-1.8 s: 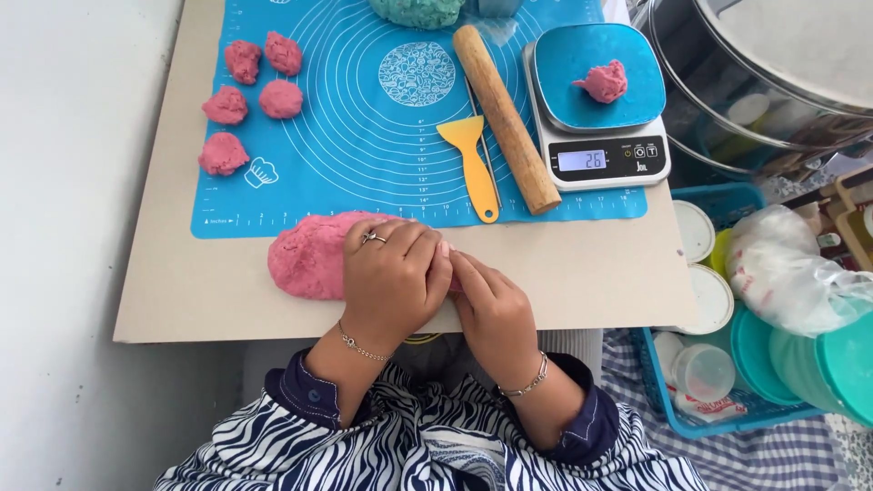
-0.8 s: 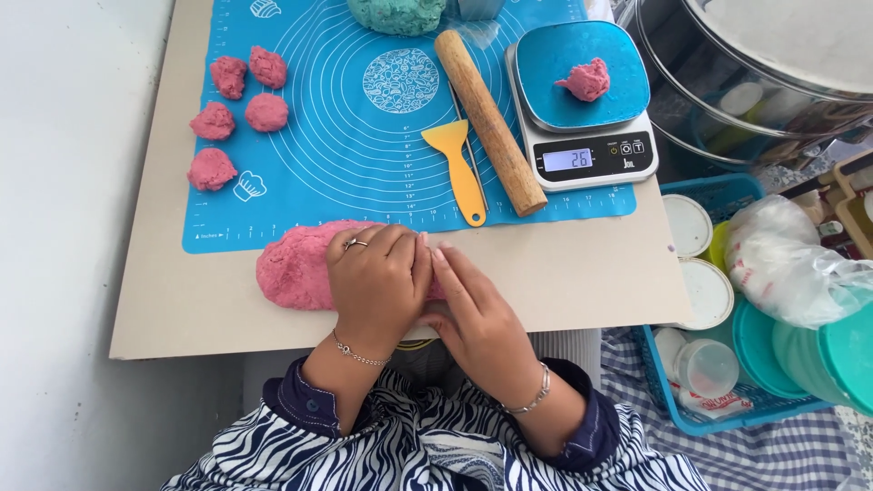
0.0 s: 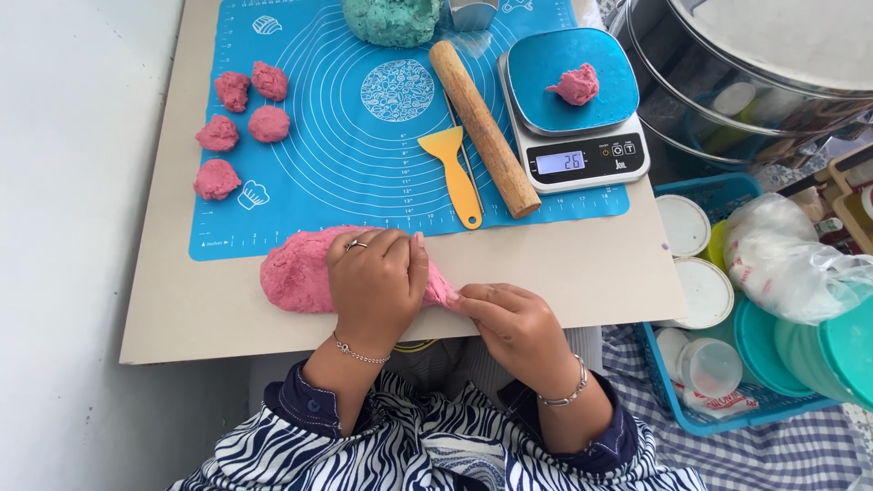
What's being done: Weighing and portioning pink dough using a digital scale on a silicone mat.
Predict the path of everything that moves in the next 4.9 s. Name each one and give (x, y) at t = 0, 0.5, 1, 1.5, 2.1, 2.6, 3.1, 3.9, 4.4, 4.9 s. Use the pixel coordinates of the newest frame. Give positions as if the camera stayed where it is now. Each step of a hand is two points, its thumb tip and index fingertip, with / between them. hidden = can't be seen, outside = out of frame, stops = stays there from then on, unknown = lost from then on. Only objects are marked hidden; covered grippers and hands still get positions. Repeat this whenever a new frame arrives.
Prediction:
small piece of pink dough: (456, 299) (631, 266) (607, 68) (579, 72) hidden hidden hidden hidden hidden hidden
right hand: (465, 302)/(450, 302) (615, 266)/(626, 251) (607, 53)/(625, 8) (585, 69)/(584, 48) (733, 59)/(691, 67) (646, 46)/(652, 86) (661, 68)/(645, 69) (432, 289)/(424, 267) (453, 294)/(436, 291) (476, 308)/(460, 303)

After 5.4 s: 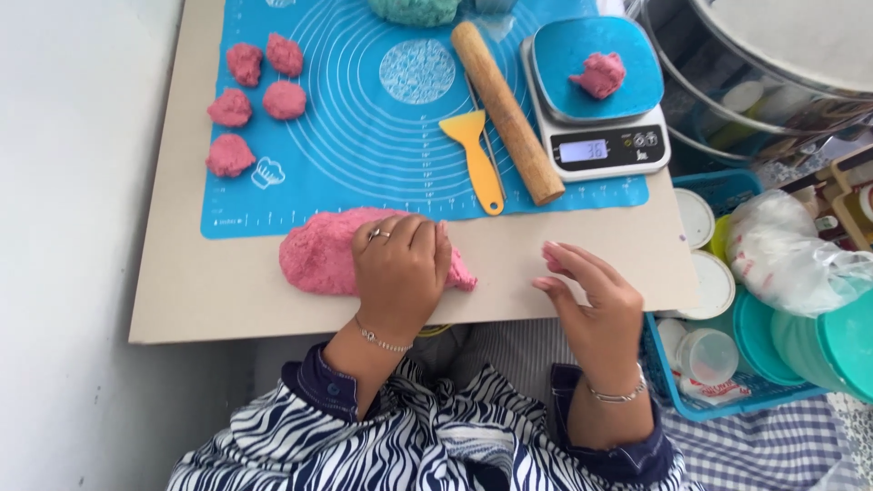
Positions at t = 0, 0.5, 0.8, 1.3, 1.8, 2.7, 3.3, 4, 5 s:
small piece of pink dough: (552, 259) (469, 267) (482, 268) (574, 252) (664, 145) (601, 65) hidden hidden hidden
right hand: (538, 272)/(548, 245) (466, 278)/(464, 262) (487, 276)/(479, 269) (579, 251)/(576, 250) (666, 130)/(674, 130) (617, 58)/(600, 57) (717, 90)/(693, 85) (696, 62)/(687, 81) (624, 64)/(614, 60)

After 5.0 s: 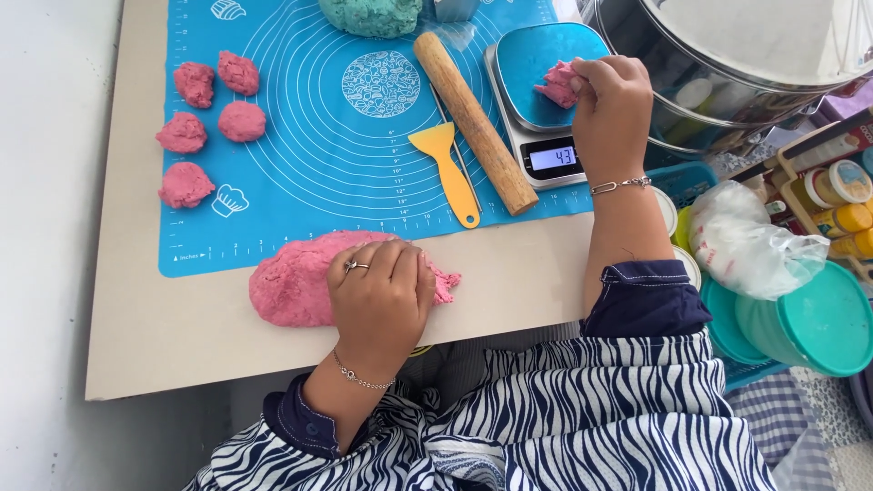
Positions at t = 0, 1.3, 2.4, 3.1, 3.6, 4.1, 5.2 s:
right hand: (584, 71)/(574, 67) (602, 98)/(579, 79) (588, 81)/(591, 77) (617, 110)/(583, 85) (594, 91)/(608, 76) (605, 88)/(599, 90) (581, 96)/(595, 87)

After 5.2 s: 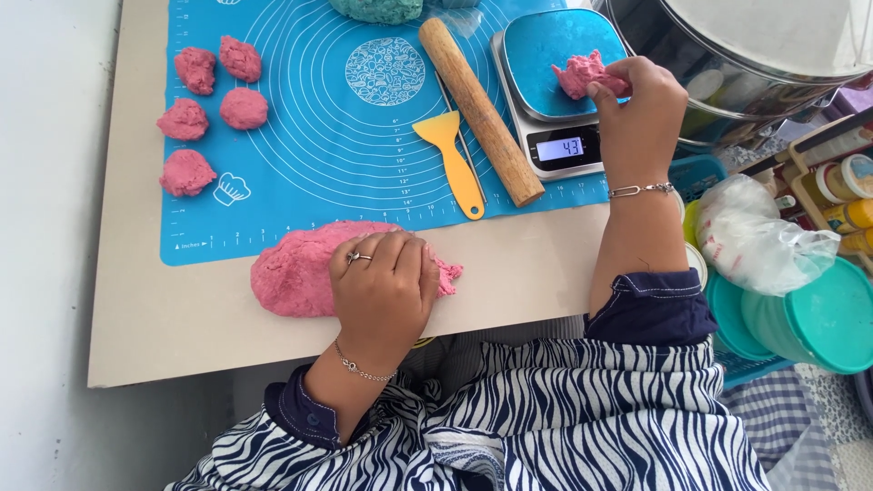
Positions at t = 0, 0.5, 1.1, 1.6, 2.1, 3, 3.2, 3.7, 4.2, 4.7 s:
small scrap of pink dough: (615, 86) hidden hidden (663, 65) (667, 50) (642, 61) (527, 122) (447, 276) hidden hidden
left hand: (426, 248)/(421, 249) (426, 248)/(420, 250) (424, 248)/(420, 248) (424, 248)/(420, 251) (424, 250)/(419, 248) (426, 250)/(420, 249) (425, 249)/(419, 252) (418, 261)/(414, 218) (434, 267)/(422, 218) (421, 268)/(418, 218)
right hand: (589, 85)/(604, 76) (609, 87)/(602, 76) (632, 87)/(604, 68) (661, 76)/(616, 37) (656, 41)/(659, 37) (630, 62)/(646, 47) (520, 122)/(528, 115) (444, 285)/(435, 258) (437, 272)/(425, 223) (425, 266)/(420, 213)

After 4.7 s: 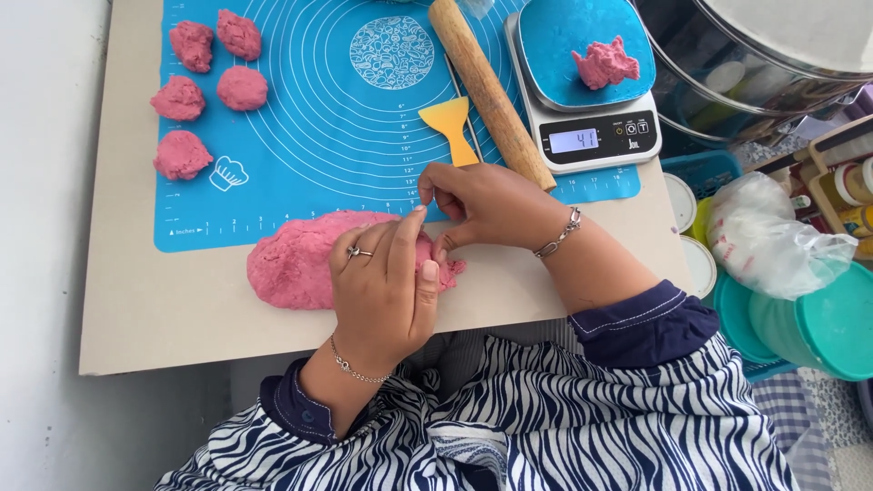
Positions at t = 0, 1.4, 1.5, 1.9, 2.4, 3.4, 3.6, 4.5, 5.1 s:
right hand: (431, 259)/(427, 204) (616, 67)/(630, 50) (614, 71)/(630, 49) (617, 62)/(633, 64) (613, 59)/(640, 46) (628, 71)/(629, 62) (626, 68)/(626, 69) (665, 95)/(625, 70) (666, 99)/(657, 27)

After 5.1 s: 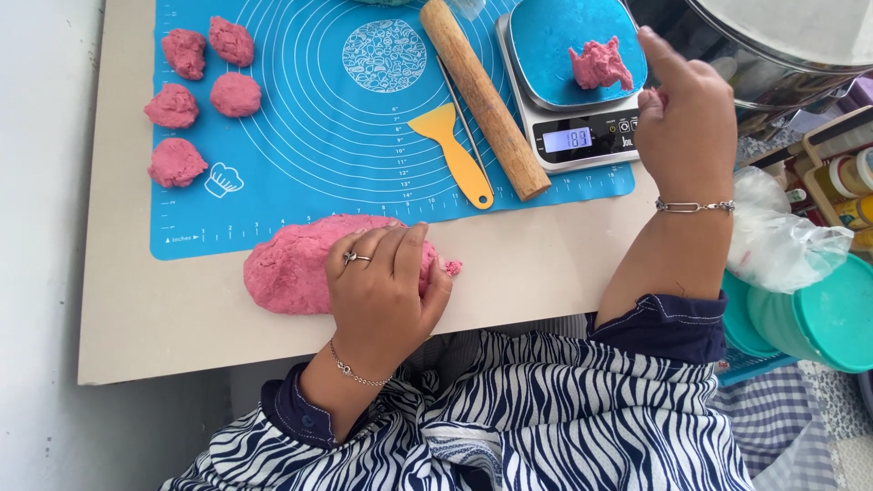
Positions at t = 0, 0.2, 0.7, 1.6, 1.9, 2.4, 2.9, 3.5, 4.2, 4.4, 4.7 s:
tiny pinch of pink dough: (652, 97) (675, 88) (744, 60) hidden hidden (759, 56) (756, 54) (445, 278) hidden hidden hidden
left hand: (437, 261)/(423, 228) (436, 261)/(424, 229) (438, 260)/(424, 229) (437, 262)/(423, 229) (436, 263)/(424, 230) (438, 260)/(426, 229) (439, 258)/(428, 235) (411, 259)/(413, 223) (420, 254)/(423, 218) (416, 254)/(426, 221) (406, 260)/(438, 217)
right hand: (657, 99)/(646, 27) (708, 36)/(705, 50) (727, 44)/(727, 43) (641, 93)/(628, 65) (671, 72)/(660, 73) (751, 49)/(777, 26) (749, 49)/(773, 50) (446, 274)/(434, 271) (433, 288)/(419, 212) (436, 291)/(420, 211) (573, 89)/(566, 78)

